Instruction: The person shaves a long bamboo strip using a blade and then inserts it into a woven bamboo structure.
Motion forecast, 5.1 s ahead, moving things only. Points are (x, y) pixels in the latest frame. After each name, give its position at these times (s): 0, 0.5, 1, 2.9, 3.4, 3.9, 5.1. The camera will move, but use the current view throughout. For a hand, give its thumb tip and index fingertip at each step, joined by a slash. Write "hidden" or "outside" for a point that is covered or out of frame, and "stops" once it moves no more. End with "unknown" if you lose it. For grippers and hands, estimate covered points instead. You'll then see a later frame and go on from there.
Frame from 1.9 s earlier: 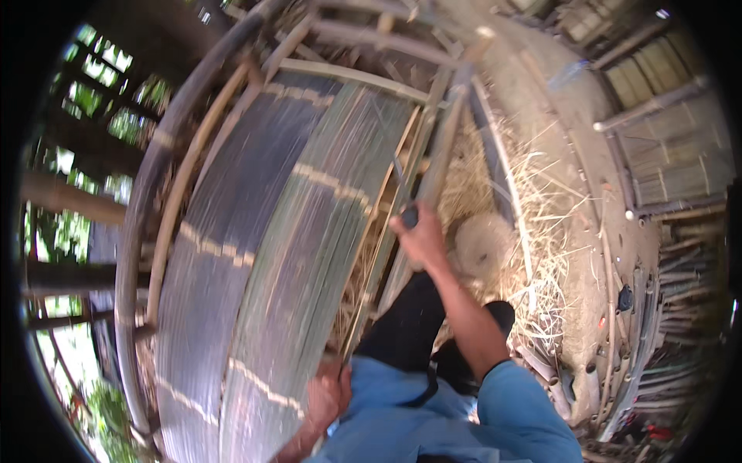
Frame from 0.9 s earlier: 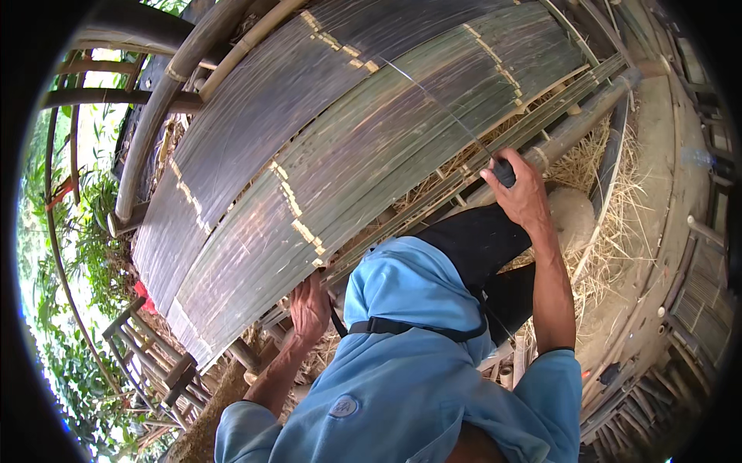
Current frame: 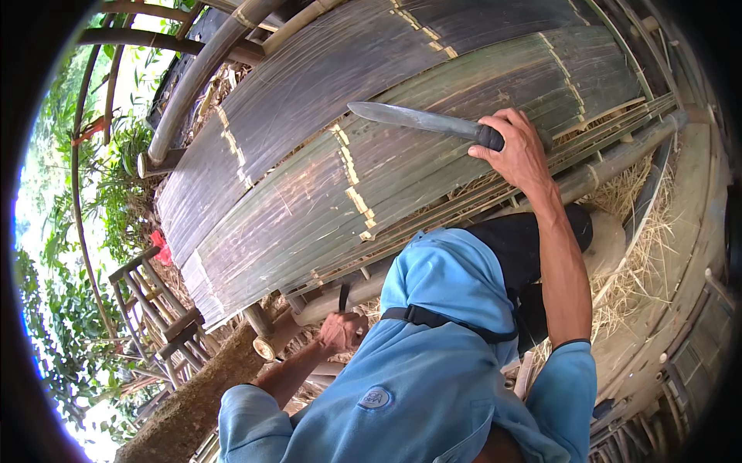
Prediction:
machete with black handle: (431, 122) (448, 124) (448, 124) (440, 124) (645, 186) (677, 142) (684, 102)
narrow panel of split green bamboo slats: (464, 206) (445, 217) (433, 232) (625, 174) (656, 162) (643, 144) (642, 139)
left hand: (362, 330)/(365, 326) (326, 274)/(302, 261) (327, 285)/(301, 276) (425, 245)/(425, 231) (568, 192)/(575, 153) (563, 170)/(545, 143) (563, 173)/(536, 158)
right hand: (477, 152)/(485, 123) (463, 220)/(467, 198) (464, 226)/(480, 204) (477, 156)/(493, 129) (618, 213)/(622, 213) (659, 147)/(654, 150) (680, 118)/(673, 113)

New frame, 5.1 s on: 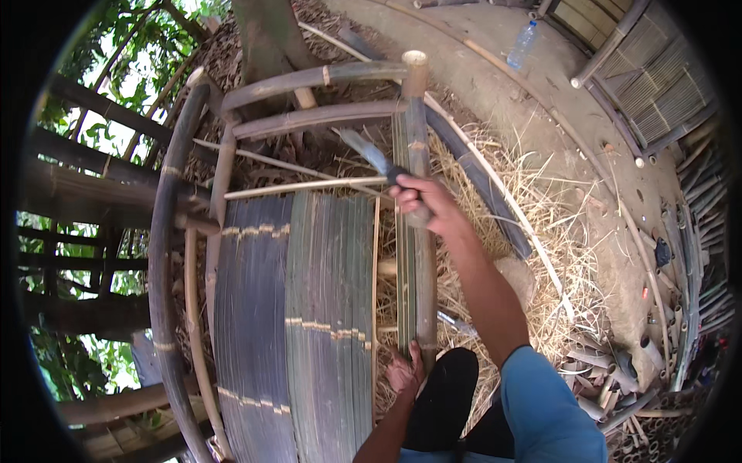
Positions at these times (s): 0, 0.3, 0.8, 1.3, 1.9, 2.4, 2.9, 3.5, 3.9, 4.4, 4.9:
machete with black handle: (383, 166) (510, 231) (545, 303) (535, 311) (504, 297) (437, 323) (592, 367) (597, 375) (599, 383) (604, 365) (547, 370)
narrow panel of split green bamboo slats: (406, 284) (403, 298) (408, 334) stops
long thin bamboo strip: hidden hidden (363, 383) (364, 385) (352, 378) (323, 381) (434, 425) (490, 385) (444, 359) (460, 409) outside
left hand: (413, 343)/(393, 348) (412, 340)/(391, 342) (382, 405)/(375, 401) (371, 405)/(368, 396) (357, 396)/(359, 393) (325, 386)/(327, 375) (489, 414)/(478, 403) (556, 377)/(547, 371) (480, 432)/(488, 427) (130, 391)/(170, 403) unknown
right hand: (402, 178)/(395, 180) (490, 300)/(488, 281) (521, 353)/(523, 343) (513, 358)/(513, 345) (499, 355)/(502, 340) (459, 370)/(469, 347) (569, 375)/(558, 365) (579, 375)/(570, 369) (573, 371)/(576, 372) (570, 381)/(570, 374) (518, 409)/(532, 391)

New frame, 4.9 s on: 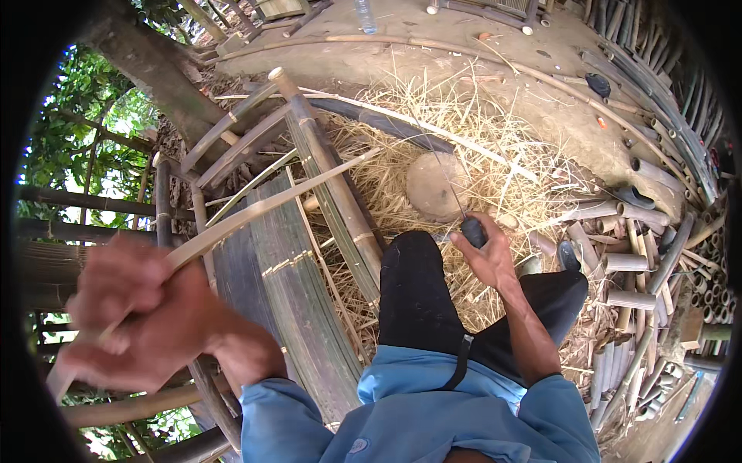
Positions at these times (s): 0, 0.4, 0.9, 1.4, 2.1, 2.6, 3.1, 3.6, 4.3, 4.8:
machete with black handle: (452, 188) (415, 183) (333, 186) (376, 169) (371, 167) (374, 173) (374, 178) (437, 223) (385, 237) (441, 201)
long thin bamboo strip: (197, 245) (240, 225) (324, 232) (354, 214) (365, 195) (343, 170) (339, 197) (334, 233) (384, 222) (401, 214)
left hand: (69, 354)/(118, 315) (168, 236)/(229, 247) (248, 298)/(289, 292) (271, 303)/(311, 288) (294, 294)/(313, 293) (232, 206)/(250, 194) unknown
right hand: (453, 238)/(466, 220) (431, 244)/(444, 220) (379, 243)/(395, 223) (389, 236)/(406, 212) (388, 229)/(401, 213) (387, 191)/(396, 185) (398, 210)/(408, 199) (452, 253)/(467, 248) (435, 259)/(448, 244) (453, 230)/(463, 225)

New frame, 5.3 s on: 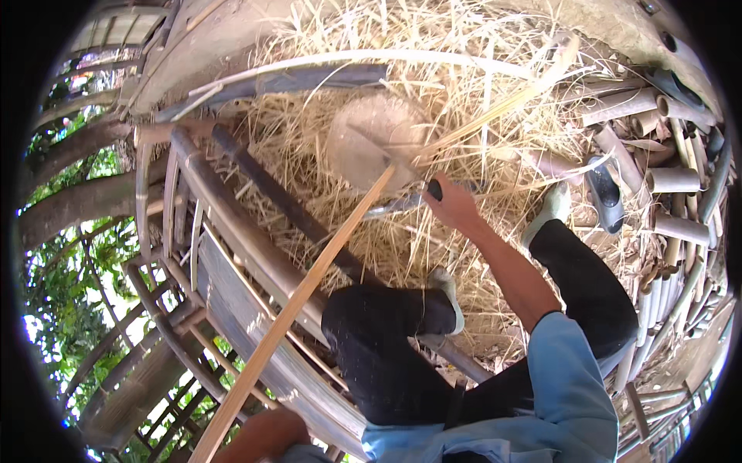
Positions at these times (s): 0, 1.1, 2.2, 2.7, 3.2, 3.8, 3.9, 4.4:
machete with black handle: (397, 160) (286, 352) (354, 223) (410, 195) (236, 349) (303, 271) (290, 292) (340, 248)
long thin bamboo strip: (281, 326) (229, 458) (229, 377) (201, 409) (229, 454) (228, 417) (223, 410) (227, 392)
right hand: (423, 195)/(434, 182) (338, 385)/(341, 378) (399, 263)/(402, 254) (442, 239)/(448, 227) (328, 392)/(336, 381) (360, 320)/(368, 316) (357, 332)/(363, 326) (387, 270)/(389, 261)

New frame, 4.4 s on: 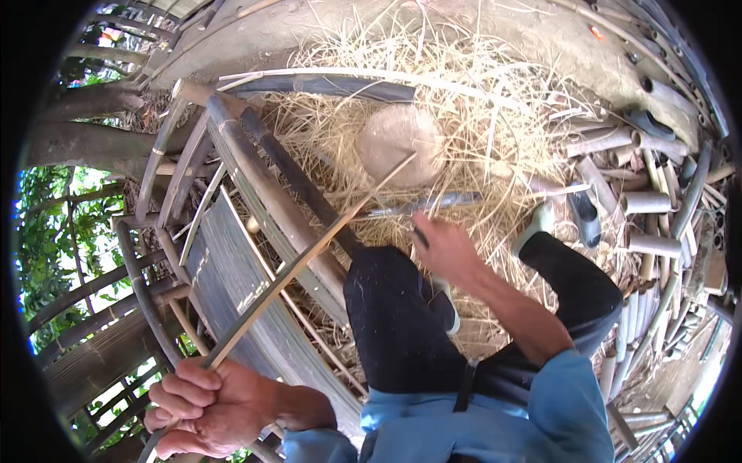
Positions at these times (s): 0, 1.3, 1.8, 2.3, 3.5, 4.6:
machete with black handle: (373, 212) (365, 196) (453, 200) (268, 331) (433, 179) (725, 260)
long thin bamboo strip: (255, 310) (257, 314) (240, 304) (257, 337) (204, 281) hidden
left hand: (162, 452)/(195, 428) (152, 448)/(165, 422) (140, 440)/(147, 409) outside/(196, 447) (99, 379)/(132, 367) unknown
right hand: (411, 236)/(415, 227) (401, 242)/(406, 231) (452, 220)/(455, 207) (376, 333)/(365, 318) (445, 212)/(453, 202) (669, 259)/(669, 256)

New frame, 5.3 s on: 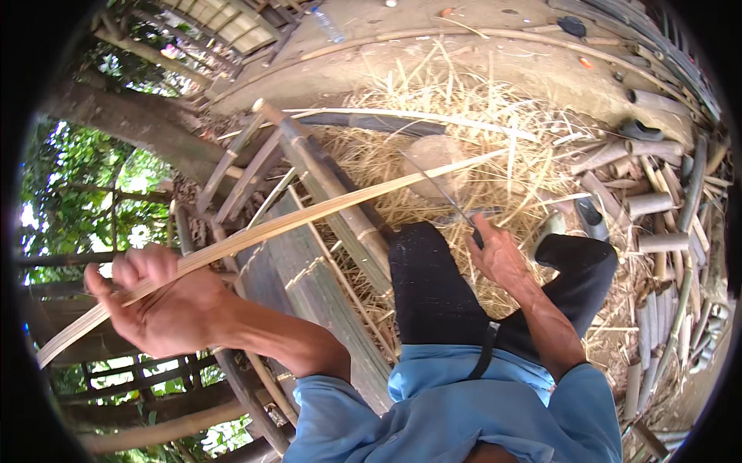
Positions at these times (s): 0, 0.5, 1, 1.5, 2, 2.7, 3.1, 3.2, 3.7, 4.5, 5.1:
machete with black handle: (446, 194) (439, 188) (311, 322) (391, 251) (490, 224) (387, 286) (507, 228) (511, 230) (343, 307) (309, 332) (464, 193)
long thin bamboo strip: (238, 242) (225, 309) (270, 372) (287, 344) (308, 310) (334, 350) (347, 326) (336, 328) (326, 334) (313, 312) (328, 244)
left hand: (109, 308)/(98, 271) (133, 373)/(138, 352) (185, 454)/(173, 411) (184, 437)/(198, 415) (177, 420)/(183, 398) outside/(256, 450) (218, 460)/(240, 437) (217, 456)/(222, 432) (217, 453)/(230, 435) (187, 434)/(216, 418) (216, 318)/(242, 283)
right hand: (469, 239)/(476, 225) (464, 239)/(474, 229) (417, 378)/(408, 366) (455, 310)/(458, 302) (498, 236)/(504, 222) (443, 351)/(438, 337) (499, 260)/(503, 246) (509, 255)/(515, 243) (428, 346)/(421, 328) (417, 339)/(412, 329) (486, 233)/(492, 230)

